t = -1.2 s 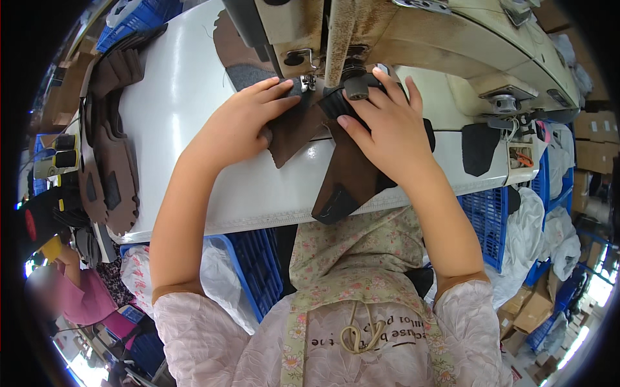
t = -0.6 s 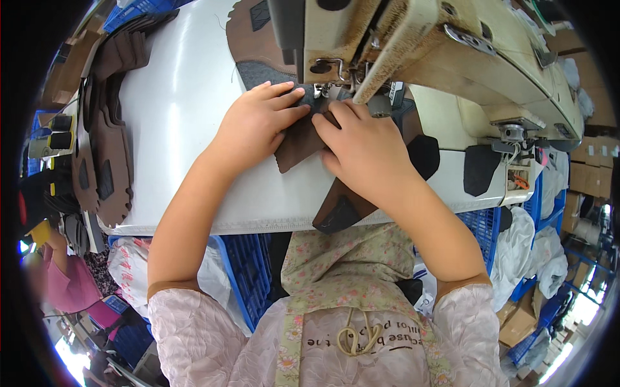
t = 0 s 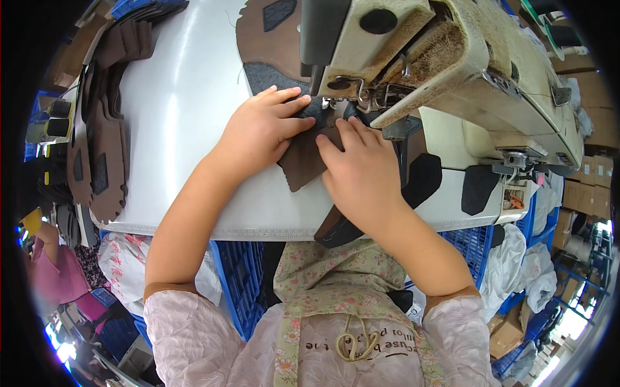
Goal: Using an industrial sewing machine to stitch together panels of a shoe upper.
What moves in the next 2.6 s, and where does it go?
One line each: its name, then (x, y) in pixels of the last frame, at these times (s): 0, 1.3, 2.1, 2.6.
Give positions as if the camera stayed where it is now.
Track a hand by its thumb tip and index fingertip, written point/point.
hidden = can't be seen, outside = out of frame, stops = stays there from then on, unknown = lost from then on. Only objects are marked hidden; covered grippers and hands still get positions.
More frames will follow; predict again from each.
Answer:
brown shoe upper panel with grey patch: (289, 97) (295, 98) (294, 81) (294, 75)
left hand: (279, 134)/(309, 119) (283, 134)/(309, 122) (289, 113)/(313, 102) (284, 107)/(312, 97)
right hand: (330, 159)/(322, 137) (326, 158)/(317, 141) (339, 152)/(319, 123) (328, 144)/(317, 121)

